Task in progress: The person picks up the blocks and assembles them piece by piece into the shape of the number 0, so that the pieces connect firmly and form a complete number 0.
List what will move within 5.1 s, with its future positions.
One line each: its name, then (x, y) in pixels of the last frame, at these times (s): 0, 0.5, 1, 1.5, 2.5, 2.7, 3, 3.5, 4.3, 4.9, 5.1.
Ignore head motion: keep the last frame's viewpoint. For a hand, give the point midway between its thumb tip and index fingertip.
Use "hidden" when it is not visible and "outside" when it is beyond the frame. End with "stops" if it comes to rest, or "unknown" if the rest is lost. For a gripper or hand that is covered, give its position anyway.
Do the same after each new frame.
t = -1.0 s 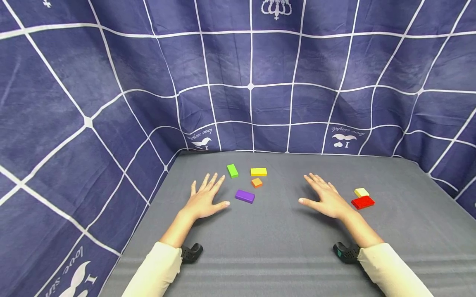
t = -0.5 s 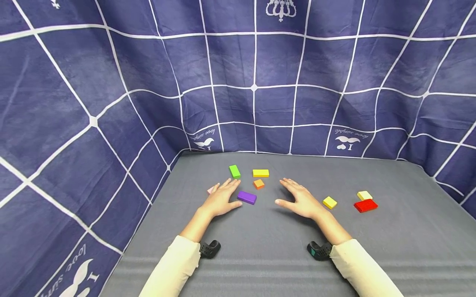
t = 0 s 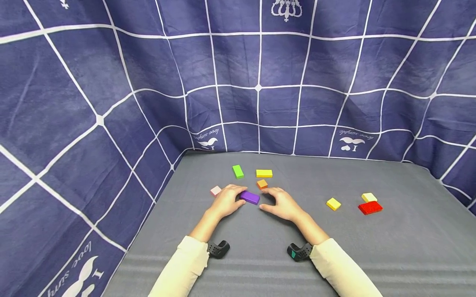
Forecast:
purple rectangular block: (250, 197) (250, 199) (253, 201) (262, 207) (267, 223) stops
left hand: (244, 197) (244, 199) (246, 204) (256, 211) (259, 229) (260, 230) (260, 230) (260, 230) (260, 230) (260, 229) (253, 217)
right hand: (259, 201) (254, 203) (257, 204) (267, 209) (272, 228) stops

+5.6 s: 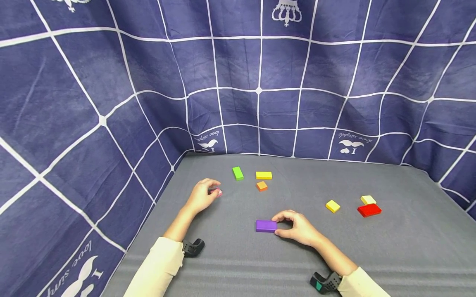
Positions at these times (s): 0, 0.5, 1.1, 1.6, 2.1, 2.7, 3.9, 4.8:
pink square block: (217, 193) (216, 193) (220, 196) (233, 202) (244, 211) (251, 215) stops
left hand: (216, 190) (211, 192) (217, 199) (230, 205) (243, 215) (250, 220) (257, 224) (258, 226)

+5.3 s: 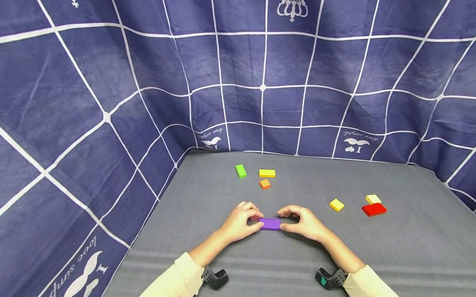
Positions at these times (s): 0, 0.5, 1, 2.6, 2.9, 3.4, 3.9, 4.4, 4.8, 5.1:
small yellow square block: (337, 205) (337, 205) (337, 205) (337, 205) (336, 205) (323, 203) (309, 207) (294, 212) (286, 217) (284, 218)
right hand: (277, 223) (299, 211) (318, 204) (336, 207) (335, 207) (322, 204) (306, 208) (291, 215) (282, 220) (280, 222)

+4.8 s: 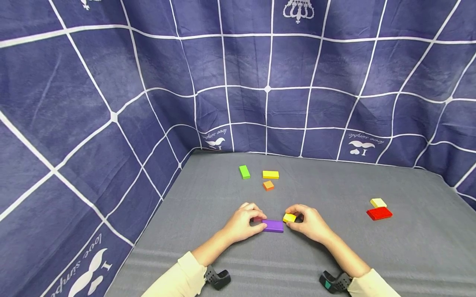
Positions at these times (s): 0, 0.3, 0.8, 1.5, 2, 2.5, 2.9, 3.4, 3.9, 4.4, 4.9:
green rectangular block: (245, 172) (245, 172) (245, 172) (245, 172) (245, 172) (245, 172) (245, 172) (245, 172) (245, 171) (246, 173) (250, 181)
left hand: (264, 226) (265, 226) (265, 226) (264, 226) (264, 226) (260, 212) (247, 191) (243, 179) (243, 174) (243, 175) (247, 184)
right hand: (286, 222) (284, 224) (283, 225) (278, 228) stops

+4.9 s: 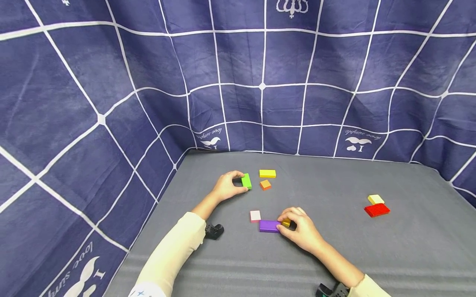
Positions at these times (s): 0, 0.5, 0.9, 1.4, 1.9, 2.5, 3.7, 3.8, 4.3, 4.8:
green rectangular block: (246, 181) (253, 193) (257, 198) (256, 200) stops
left hand: (243, 184) (251, 197) (254, 202) (253, 202) (252, 203) (251, 203) (255, 213) stops
right hand: (276, 228) (276, 228) (276, 228) (276, 228) (276, 228) (276, 228) (276, 228) (276, 228) (277, 227) (297, 221)

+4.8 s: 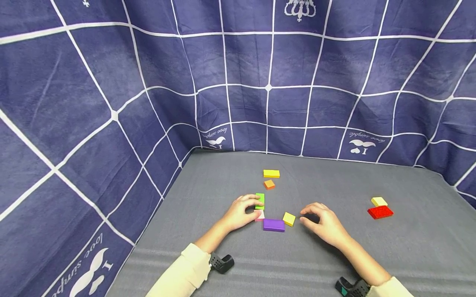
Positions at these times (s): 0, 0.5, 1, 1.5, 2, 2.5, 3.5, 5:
red parallelogram block: (381, 212) (381, 212) (381, 212) (381, 212) (380, 212) (380, 212) (380, 211) (341, 202)
right hand: (301, 220) (335, 215) (364, 214) (384, 213) (383, 213) (383, 214) (383, 215) (341, 206)

